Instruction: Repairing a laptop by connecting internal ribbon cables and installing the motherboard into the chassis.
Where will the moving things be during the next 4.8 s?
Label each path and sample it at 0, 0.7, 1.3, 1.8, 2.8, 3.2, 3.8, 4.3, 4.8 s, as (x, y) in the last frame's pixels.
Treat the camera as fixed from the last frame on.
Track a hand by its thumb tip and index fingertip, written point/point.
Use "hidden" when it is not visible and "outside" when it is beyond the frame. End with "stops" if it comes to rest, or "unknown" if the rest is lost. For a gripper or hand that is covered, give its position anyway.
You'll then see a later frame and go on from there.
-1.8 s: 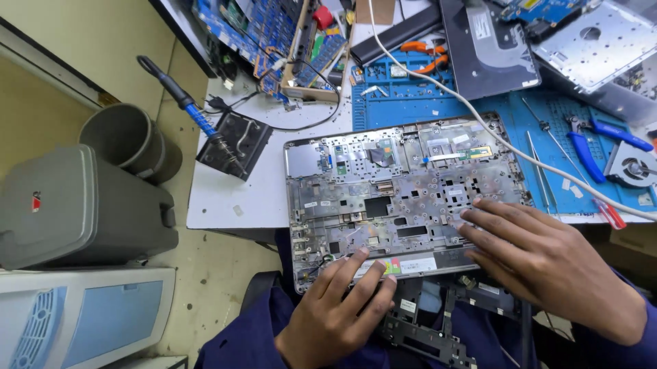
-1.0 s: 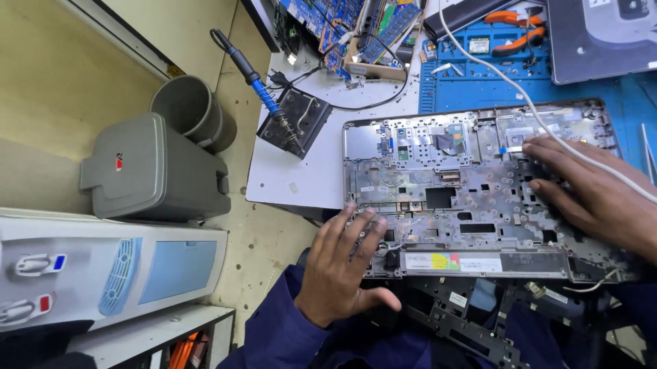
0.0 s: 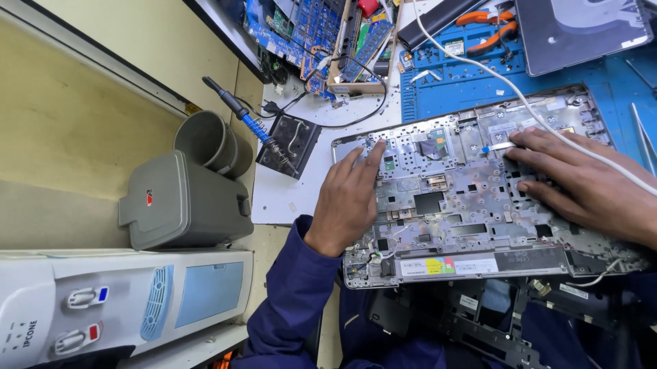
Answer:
left hand: (363, 186)/(381, 142) (372, 179)/(385, 156) (375, 165)/(384, 149) (377, 167)/(383, 150) (380, 175)/(384, 155) (364, 244)/(366, 221) (376, 254)/(375, 234) (379, 257)/(377, 235) (371, 253)/(369, 228)
right hand: (525, 190)/(504, 147) (526, 189)/(504, 148) (528, 189)/(505, 141) (536, 197)/(511, 146) (546, 214)/(522, 161) unknown

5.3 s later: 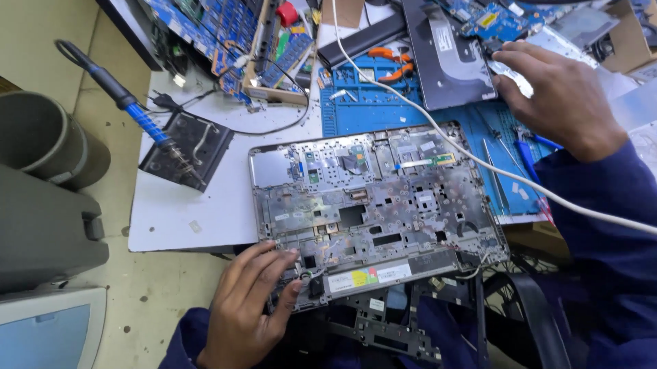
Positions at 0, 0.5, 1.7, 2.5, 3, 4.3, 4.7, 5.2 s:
small blue circuit board with yellow label: (495, 22) (495, 22) (495, 22) (495, 22) (495, 22) (481, 22) (486, 19) (505, 1)
left hand: (300, 285)/(295, 257) (304, 285)/(299, 260) (306, 290)/(294, 260) (310, 296)/(295, 263) (310, 296)/(294, 261) (305, 285)/(287, 251) (306, 285)/(288, 250) (303, 284)/(284, 246)
right hand: (496, 81)/(495, 53) (474, 324)/(465, 293) (470, 325)/(457, 301) (463, 316)/(445, 288) (465, 321)/(445, 294) (477, 30)/(489, 11) (475, 39)/outside (491, 14)/outside

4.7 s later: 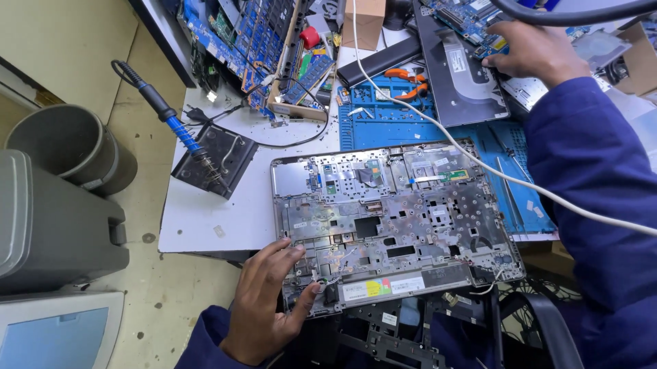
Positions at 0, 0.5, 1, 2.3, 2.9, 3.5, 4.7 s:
small blue circuit board with yellow label: (497, 45) (514, 30) (543, 60) (514, 184) stops
right hand: (487, 63)/(490, 27) (502, 41)/(512, 14) (523, 78)/(528, 45) (504, 72)/(520, 57) (504, 38)/(514, 29) (507, 32)/(516, 32) (499, 28)/(512, 21)

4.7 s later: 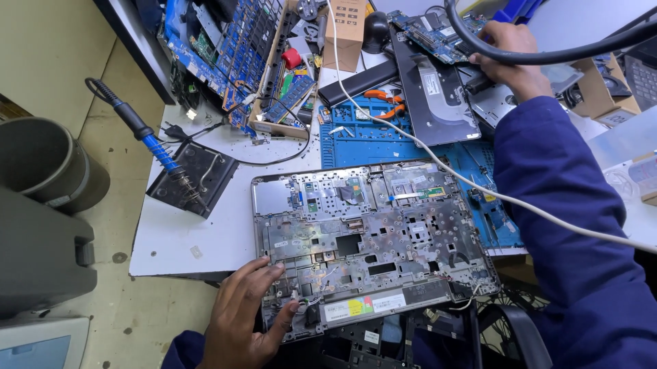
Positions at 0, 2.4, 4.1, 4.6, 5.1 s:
large blue laptop motherboard: (443, 39) (443, 271) hidden hidden (380, 233)
left hand: (295, 304)/(280, 268) (382, 359)/(372, 271) (356, 354)/(338, 295) (351, 343)/(337, 343) (353, 353)/(335, 343)
right hand: (470, 55)/(481, 49) (502, 321)/(496, 278) unknown

